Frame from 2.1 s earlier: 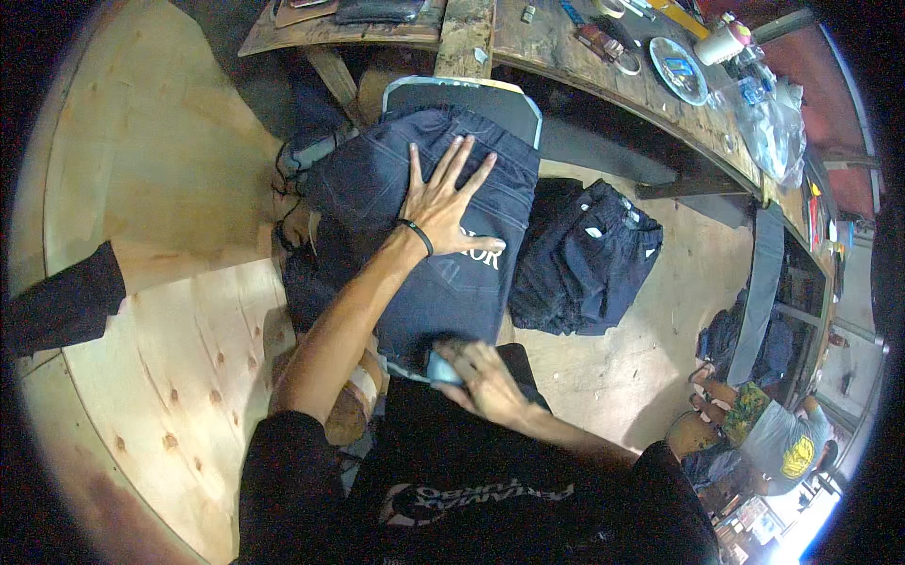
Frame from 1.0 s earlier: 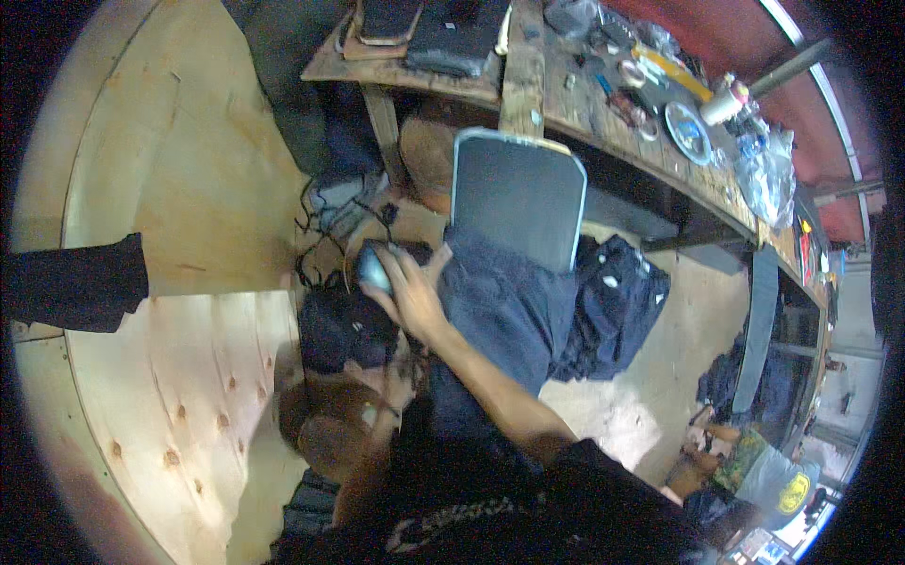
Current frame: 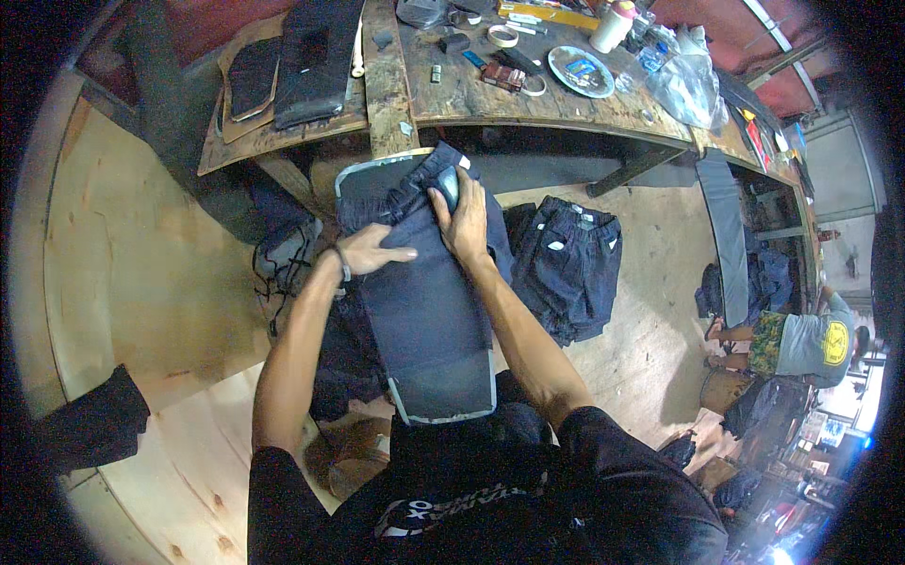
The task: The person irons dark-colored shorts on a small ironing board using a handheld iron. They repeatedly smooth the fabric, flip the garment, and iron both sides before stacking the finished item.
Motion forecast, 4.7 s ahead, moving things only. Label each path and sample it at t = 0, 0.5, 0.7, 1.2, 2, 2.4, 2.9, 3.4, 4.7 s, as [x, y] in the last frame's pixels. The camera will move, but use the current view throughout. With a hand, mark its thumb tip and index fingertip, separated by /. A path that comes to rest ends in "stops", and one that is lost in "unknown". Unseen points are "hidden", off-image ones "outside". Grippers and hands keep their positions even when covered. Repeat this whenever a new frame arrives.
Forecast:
small light-blue handheld iron: [447, 185] [407, 348] [395, 282] [419, 276] [442, 341] [493, 284] [620, 399] hidden hidden
dark denim Dior shorts: [424, 268] [447, 261] [449, 257] [453, 263] [464, 256] [436, 275] [582, 355] [571, 263] [571, 263]
dark denim Dior shorts: [349, 325] [349, 325] [349, 325] [349, 325] [349, 325] [349, 325] [349, 325] [349, 325] [439, 351]
left hand: [408, 249]/[404, 232] [422, 232]/[379, 160] [422, 226]/[365, 153] [416, 224]/[354, 158] [422, 212]/[362, 152] [389, 338]/[389, 325] [558, 396]/[556, 360] [345, 328]/[339, 325] [424, 282]/[406, 261]
right hand: [432, 199]/[461, 173] [410, 362]/[390, 321] [402, 307]/[394, 267] [437, 338]/[416, 311] [445, 348]/[436, 319] [483, 260]/[480, 278] [634, 373]/[630, 372] [567, 317]/[564, 306] [485, 291]/[492, 269]

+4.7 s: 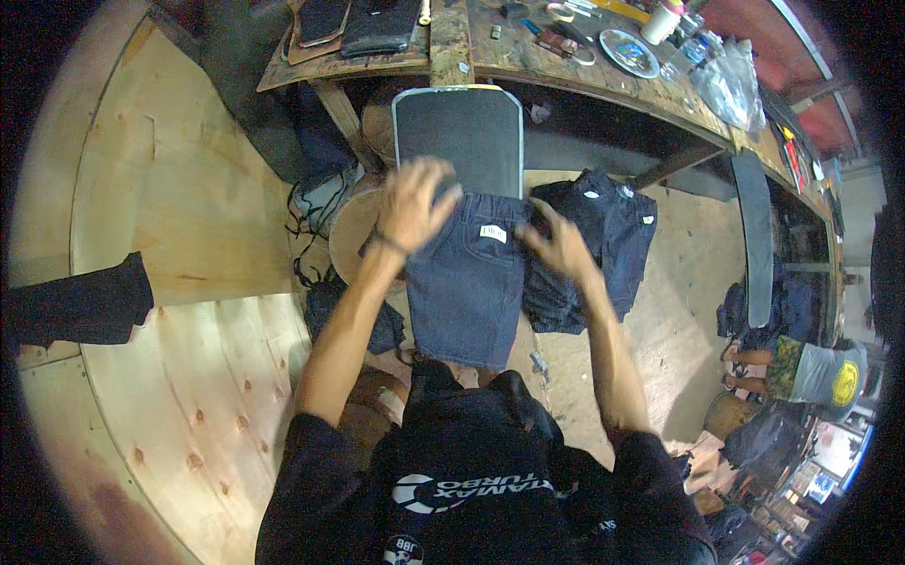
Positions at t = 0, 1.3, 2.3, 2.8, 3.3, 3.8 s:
small light-blue handheld iron: hidden hidden hidden hidden [451, 243] [462, 308]
dark denim Dior shorts: [464, 280] [450, 243] [466, 263] [452, 245] [431, 221] [447, 229]
left hand: [463, 194]/[449, 174] [470, 221]/[460, 219] [477, 227]/[454, 204] [487, 214]/[468, 142] [487, 219]/[483, 134] [482, 216]/[475, 137]
right hand: [519, 219]/[529, 206] [487, 267]/[512, 278] [501, 271]/[534, 278] [458, 286]/[487, 260] [437, 272]/[444, 237] [455, 312]/[464, 280]

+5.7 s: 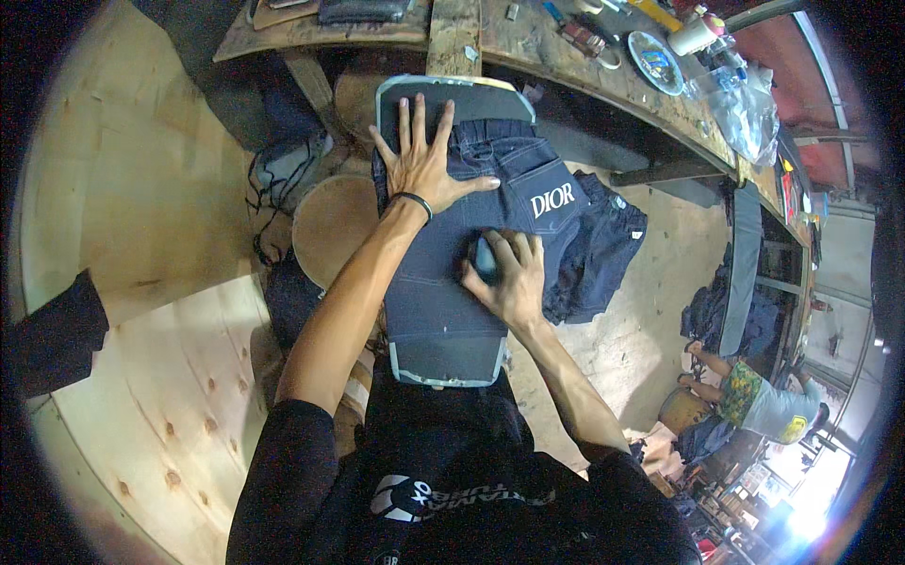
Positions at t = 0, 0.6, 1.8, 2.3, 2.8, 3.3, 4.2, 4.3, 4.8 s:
small light-blue handheld iron: [486, 258] [468, 336] [439, 238] [455, 287] [516, 311] [510, 325] [523, 312] [531, 262] [457, 318]
dark denim Dior shorts: [474, 226] [476, 226] [478, 216] [477, 224] [462, 257] [458, 246] [432, 273] [432, 243] [426, 244]
left hand: [492, 183]/[446, 95] [499, 182]/[460, 101] [493, 213]/[502, 129] [495, 188]/[485, 118] [401, 283]/[394, 279] [405, 252]/[386, 234] [461, 265]/[464, 189] [476, 230]/[481, 150] [478, 258]/[505, 181]
right hand: [488, 225]/[509, 201] [454, 317]/[471, 291] [424, 278]/[439, 242] [444, 280]/[458, 241] [499, 310]/[525, 270] [504, 301]/[520, 239] [512, 273]/[511, 284] [524, 235]/[522, 252] [438, 332]/[469, 291]

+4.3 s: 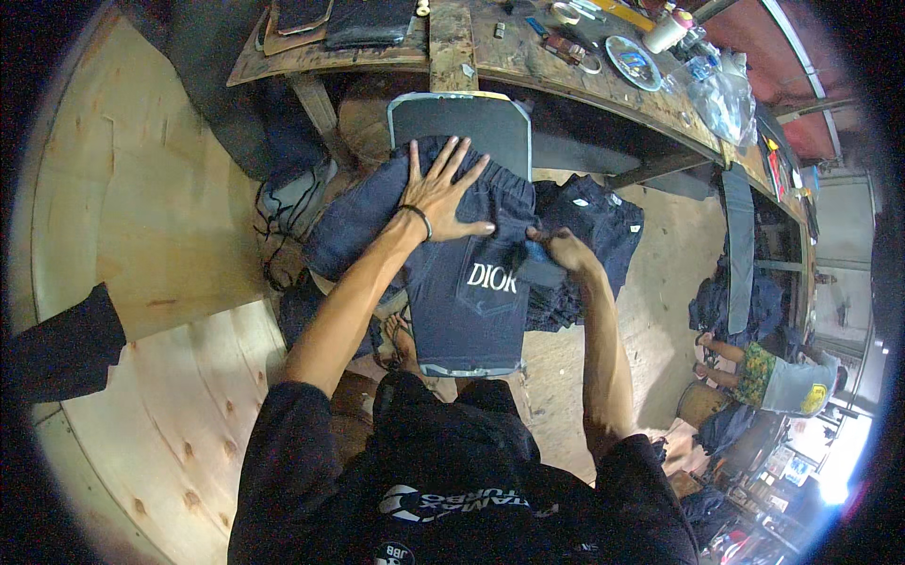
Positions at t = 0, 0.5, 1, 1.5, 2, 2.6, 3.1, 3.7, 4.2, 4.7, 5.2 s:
small light-blue handheld iron: [539, 263] [475, 318] [421, 343] [441, 365] [467, 362] [504, 285] [510, 256] [390, 302] [479, 234] [526, 187] [517, 186]
dark denim Dior shorts: [445, 251] [441, 251] [437, 251] [439, 258] [444, 259] [450, 260] [452, 266] [477, 322] [466, 309] [468, 259] [462, 262]
left hand: [486, 236]/[484, 161] [489, 260]/[508, 188] [500, 248]/[510, 165] [499, 246]/[506, 165] unknown
right hand: [529, 237]/[529, 255] [457, 334]/[484, 291] [429, 344]/[430, 303] [447, 360]/[437, 325] [473, 371]/[462, 338] [468, 304]/[493, 262] [491, 272]/[523, 239] [394, 322]/[409, 284] [466, 246]/[496, 212] [510, 191]/[546, 168] [502, 194]/[535, 173]

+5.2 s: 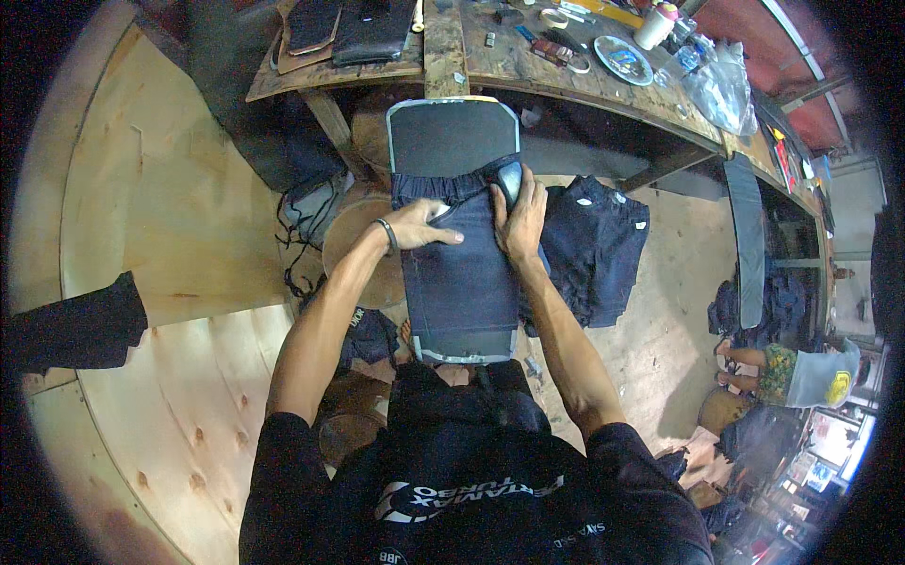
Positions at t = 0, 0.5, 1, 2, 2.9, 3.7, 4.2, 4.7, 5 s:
small light-blue handheld iron: [509, 181] [503, 179] [454, 301] [473, 303] [544, 248] [631, 333] [433, 239] [463, 247] [463, 247]
dark denim Dior shorts: [460, 254] [460, 259] [481, 264] [480, 263] [470, 244] [590, 271] [590, 245] stops
left hand: [463, 240]/[449, 218] [476, 218]/[440, 194] [485, 224]/[442, 150] [485, 221]/[430, 144] [424, 244]/[399, 229] [579, 294]/[577, 245] [519, 360]/[530, 329] [528, 312]/[522, 301] [613, 231]/[604, 205]
right hand: [496, 189]/[526, 167] [490, 191]/[519, 166] [461, 298]/[460, 254] [474, 326]/[471, 290] [540, 213]/[533, 209] [650, 310]/[658, 309] [406, 256]/[412, 215] [588, 259]/[614, 248] [600, 211]/[621, 200]

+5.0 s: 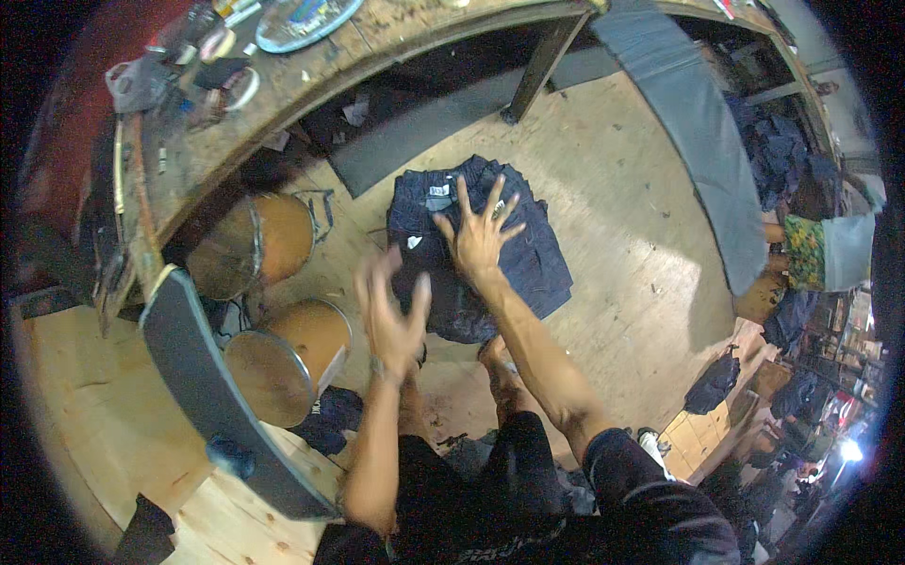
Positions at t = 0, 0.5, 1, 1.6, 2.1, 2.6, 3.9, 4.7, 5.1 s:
dark denim Dior shorts: [460, 254] [464, 264] [475, 280] hidden hidden hidden hidden hidden hidden
stack of dark denim shorts: [477, 254] [473, 256] [477, 268] [518, 339] [480, 262] [475, 257] [397, 343] stops
small bundle of dark Dior shorts: [330, 418] [330, 418] [330, 418] [330, 418] [330, 418] [330, 418] [330, 418] [323, 404] [301, 441]
left hand: [426, 284]/[392, 256] [451, 213]/[417, 191] [453, 214]/[432, 219] [562, 414]/[545, 368] [518, 305]/[504, 289] [501, 276]/[496, 231] outside [313, 414]/[302, 419] [299, 455]/[298, 457]
right hand: [437, 220]/[464, 181] [482, 228]/[512, 200] [515, 271]/[503, 282] [564, 354]/[553, 358] [555, 318]/[569, 320] [496, 308]/[530, 277] [252, 418]/[224, 393] [307, 393]/[293, 370] [302, 417]/[292, 392]

